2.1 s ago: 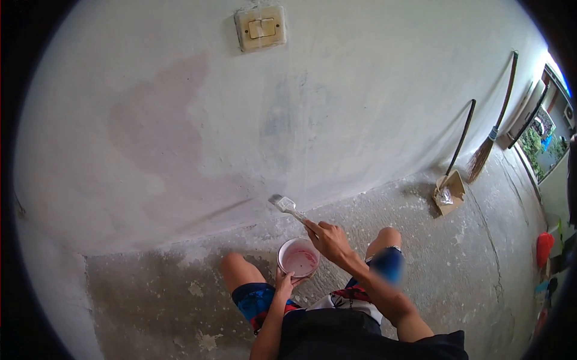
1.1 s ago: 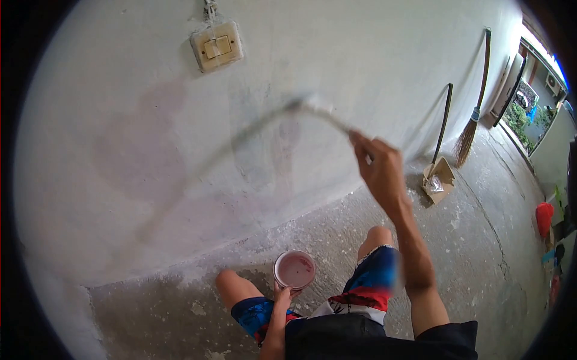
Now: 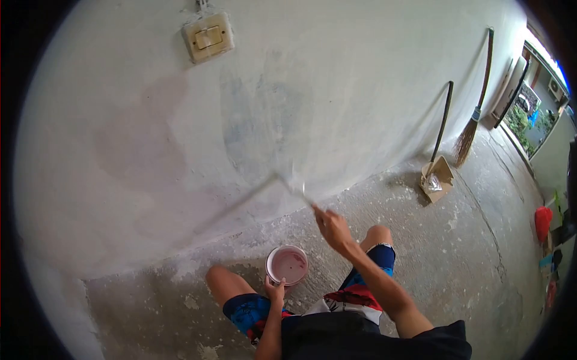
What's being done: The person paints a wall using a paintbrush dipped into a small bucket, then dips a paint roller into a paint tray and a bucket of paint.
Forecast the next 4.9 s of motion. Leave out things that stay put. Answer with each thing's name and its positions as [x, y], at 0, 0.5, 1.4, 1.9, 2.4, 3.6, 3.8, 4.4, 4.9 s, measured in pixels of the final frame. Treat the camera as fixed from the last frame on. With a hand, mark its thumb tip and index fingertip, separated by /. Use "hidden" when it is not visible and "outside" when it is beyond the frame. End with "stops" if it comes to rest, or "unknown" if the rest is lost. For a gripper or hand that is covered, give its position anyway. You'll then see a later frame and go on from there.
paint-covered paintbrush: [302, 195] [305, 80] [254, 189] [247, 177] [277, 199] [297, 251] [300, 251] [305, 242] [312, 247]
small yellow patterned paint bucket: [288, 265] [287, 265] [285, 266] [278, 268] [277, 268] [282, 238] [284, 236] [291, 231] [294, 231]
left hand: [285, 278]/[270, 273] [285, 278]/[273, 273] [281, 282]/[273, 271] [276, 283]/[267, 275] [276, 282]/[267, 275] [280, 265]/[265, 249] [279, 265]/[266, 249] [279, 258]/[266, 241] [291, 261]/[287, 241]
right hand: [319, 215]/[316, 204] [335, 125]/[334, 105] [276, 220]/[270, 205] [271, 220]/[264, 202] [292, 226]/[289, 213] [308, 261]/[302, 251] [305, 252]/[302, 248] [320, 250]/[315, 241] [318, 245]/[316, 247]

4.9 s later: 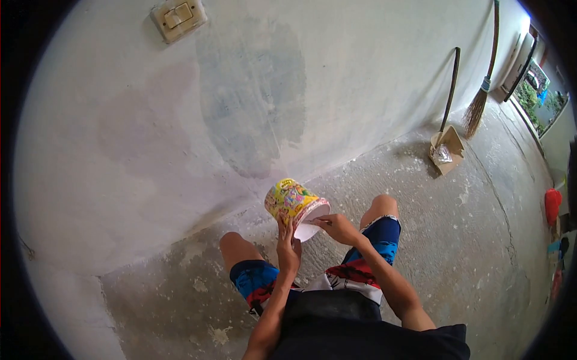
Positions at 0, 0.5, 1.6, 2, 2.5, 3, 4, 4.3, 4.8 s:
paint-covered paintbrush: [314, 222] [354, 121] [337, 126] [338, 121] [315, 195] [291, 128] [298, 197] [290, 172] [306, 201]
small yellow patterned paint bucket: [295, 206] [299, 228] stops
left hand: [293, 239]/[287, 217] [294, 245]/[285, 233] [297, 246]/[292, 241] stops
right hand: [320, 221]/[319, 222] [378, 152]/[376, 142] [354, 157]/[351, 142] [355, 151]/[353, 135] [324, 202]/[322, 195] [313, 168]/[309, 147] [311, 211]/[307, 201] [308, 194]/[305, 184] [328, 216]/[325, 209]

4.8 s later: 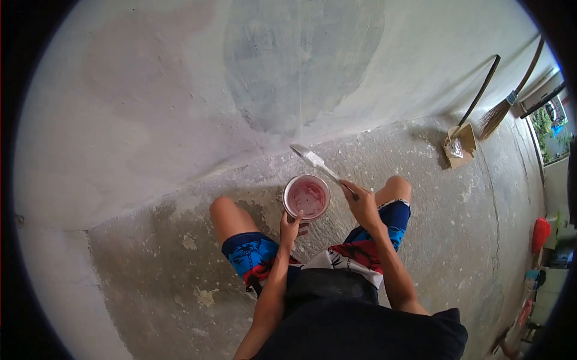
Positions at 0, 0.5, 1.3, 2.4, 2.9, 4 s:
paint-covered paintbrush: [325, 168] [309, 196] [333, 183] [385, 142] [471, 27] [349, 158]
small yellow patterned paint bucket: [307, 197] [302, 181] [318, 153] [320, 195] stops
left hand: [302, 213]/[297, 208] [294, 206]/[282, 190] [304, 189]/[296, 172] [314, 208]/[305, 204] [314, 208]/[302, 204] [315, 207]/[310, 206]
right hand: [346, 189]/[344, 181] [320, 211]/[318, 202] [338, 192]/[336, 183] [399, 152]/[396, 144] [478, 77]/[478, 65] [357, 165]/[355, 159]

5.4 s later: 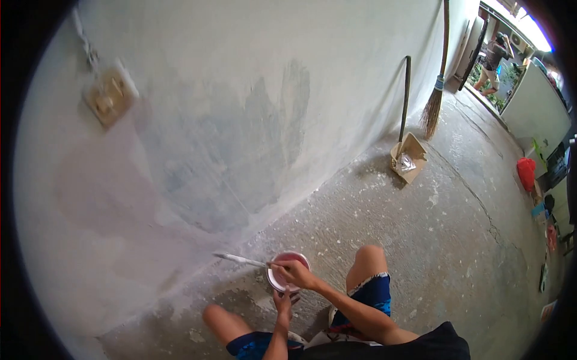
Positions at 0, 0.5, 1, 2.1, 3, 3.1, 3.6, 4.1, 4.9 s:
paint-covered paintbrush: [250, 262] [504, 286] hidden hidden hidden hidden hidden hidden [551, 256]
small yellow patterned paint bucket: [288, 271] [347, 286] hidden hidden hidden hidden hidden hidden [548, 250]
left hand: [288, 287]/[281, 284] [332, 331]/[299, 292] unknown
right hand: [280, 264]/[273, 260] [529, 309]/[511, 297] unknown

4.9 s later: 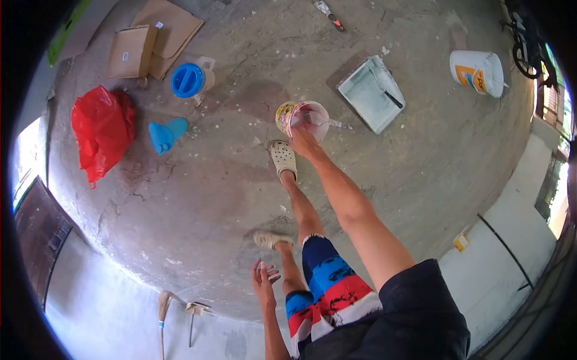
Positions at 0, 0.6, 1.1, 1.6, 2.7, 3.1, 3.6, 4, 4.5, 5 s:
small yellow patterned paint bucket: [303, 121] [297, 106] stops
left hand: [262, 266]/[260, 259] [247, 262]/[251, 253] [157, 335]/[150, 310] [102, 354]/[91, 346] [75, 320]/[74, 315] [58, 300]/[57, 295] unknown
right hand: [291, 138]/[291, 137] [290, 158]/[290, 154] [208, 204]/[217, 188] unknown

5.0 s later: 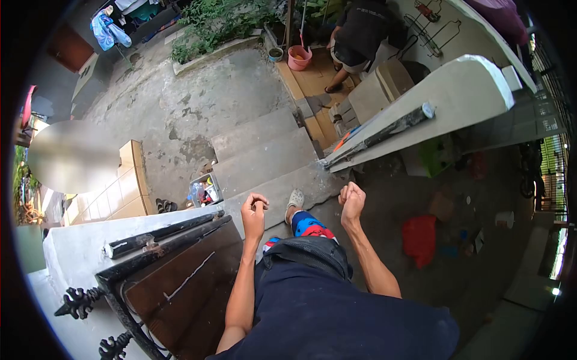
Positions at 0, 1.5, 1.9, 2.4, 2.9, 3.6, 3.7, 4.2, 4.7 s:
left hand: [258, 201]/[263, 203] [186, 99]/[203, 102] [192, 93]/[227, 111] [202, 94]/[235, 123] [228, 118]/[236, 115] [281, 150]/[288, 155] [304, 164]/[309, 169] [416, 278]/[402, 280] [451, 302]/[438, 306]
right hand: [345, 192]/[348, 198] [201, 102]/[207, 94] [197, 111]/[205, 140] [212, 101]/[198, 136] [232, 97]/[220, 120] [301, 133]/[288, 131] [326, 151]/[315, 149] [440, 285]/[438, 275] [458, 314]/[459, 308]

